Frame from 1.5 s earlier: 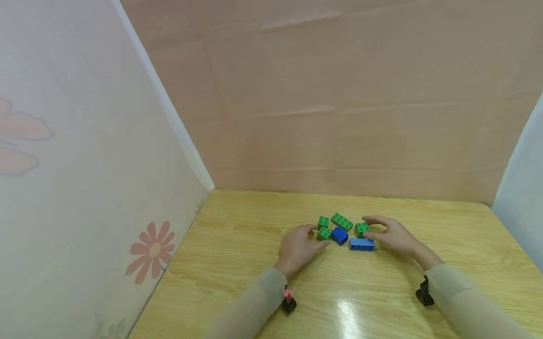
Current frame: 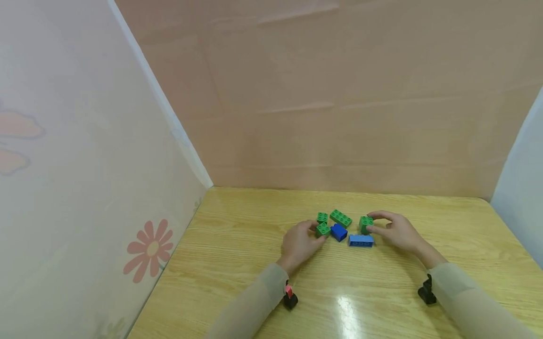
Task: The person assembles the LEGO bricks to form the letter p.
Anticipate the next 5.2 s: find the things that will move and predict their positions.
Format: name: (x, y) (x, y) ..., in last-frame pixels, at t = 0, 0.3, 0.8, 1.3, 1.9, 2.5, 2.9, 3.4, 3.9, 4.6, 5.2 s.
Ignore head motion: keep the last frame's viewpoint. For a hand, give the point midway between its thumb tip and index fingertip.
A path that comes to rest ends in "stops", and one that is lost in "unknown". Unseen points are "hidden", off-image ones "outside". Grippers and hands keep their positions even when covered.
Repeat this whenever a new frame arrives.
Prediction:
green square LEGO brick: (323, 230) (321, 231) (325, 240) (333, 248) (335, 252) (336, 251) (335, 252) (335, 252) (336, 255) stops
green square LEGO brick: (366, 224) (368, 223) (372, 224) (374, 226) (370, 230) (362, 236) (354, 239) (343, 242) (339, 244) stops
left hand: (329, 235) (326, 235) (330, 242) (338, 251) (340, 255) stops
right hand: (374, 223) (377, 222) (381, 223) (382, 226) (379, 230) (370, 237) (361, 240) (352, 244) (346, 246) stops

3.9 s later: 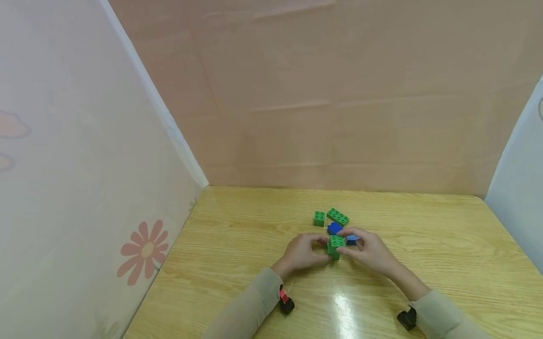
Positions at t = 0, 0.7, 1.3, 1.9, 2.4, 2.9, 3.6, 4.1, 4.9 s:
right hand: (344, 246) (342, 246) (340, 246) (340, 247) (340, 247) (349, 242) (370, 232) (372, 236) (369, 240)

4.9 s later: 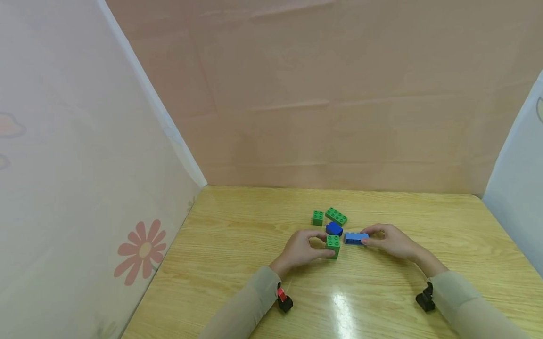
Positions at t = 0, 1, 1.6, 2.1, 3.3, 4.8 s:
light blue long LEGO brick: (356, 238) (361, 233) (358, 228) (353, 229) (341, 236) (341, 238)
right hand: (368, 239) (372, 237) (370, 233) (366, 234) (354, 245) (352, 246)

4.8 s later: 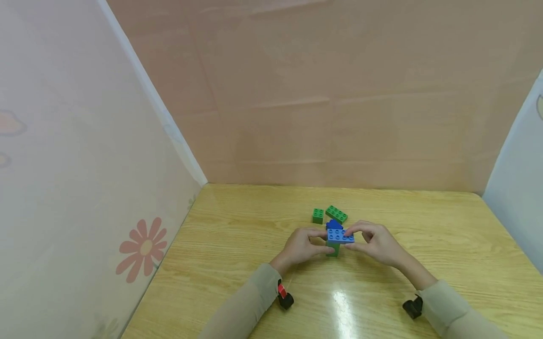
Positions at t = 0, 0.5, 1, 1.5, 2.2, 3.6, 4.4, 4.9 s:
right hand: (352, 244) (351, 244) (351, 244) (352, 241) (358, 218) (340, 227) (339, 227) (343, 218)

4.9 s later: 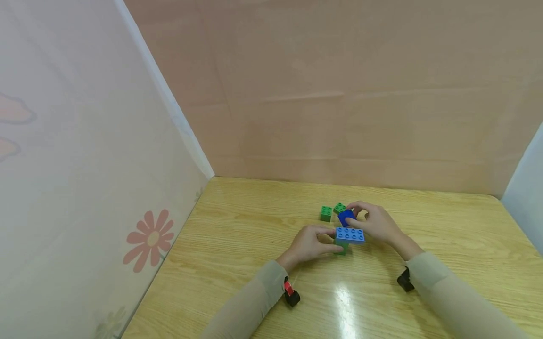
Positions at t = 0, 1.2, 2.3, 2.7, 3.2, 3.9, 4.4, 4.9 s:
dark blue square LEGO brick: (347, 218) (350, 218) (346, 227) stops
right hand: (352, 217) (360, 219) (356, 232) stops

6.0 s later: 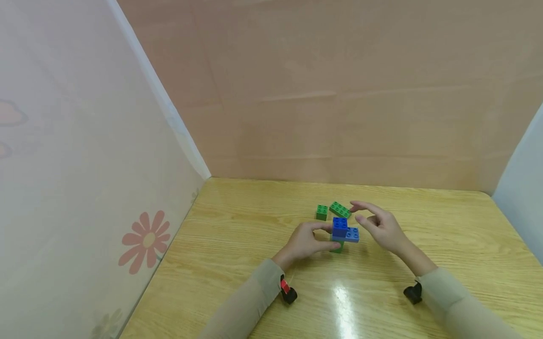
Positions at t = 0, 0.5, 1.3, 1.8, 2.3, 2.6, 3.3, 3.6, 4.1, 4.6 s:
green square LEGO brick: (322, 213) (322, 213) (322, 213) (322, 213) (323, 212) (321, 212) (325, 210) (328, 209) (334, 207) (342, 207)
right hand: (360, 212) (352, 207) (338, 208) (331, 209) (329, 213) (329, 213) (334, 212) (335, 209) (341, 208) (351, 207)

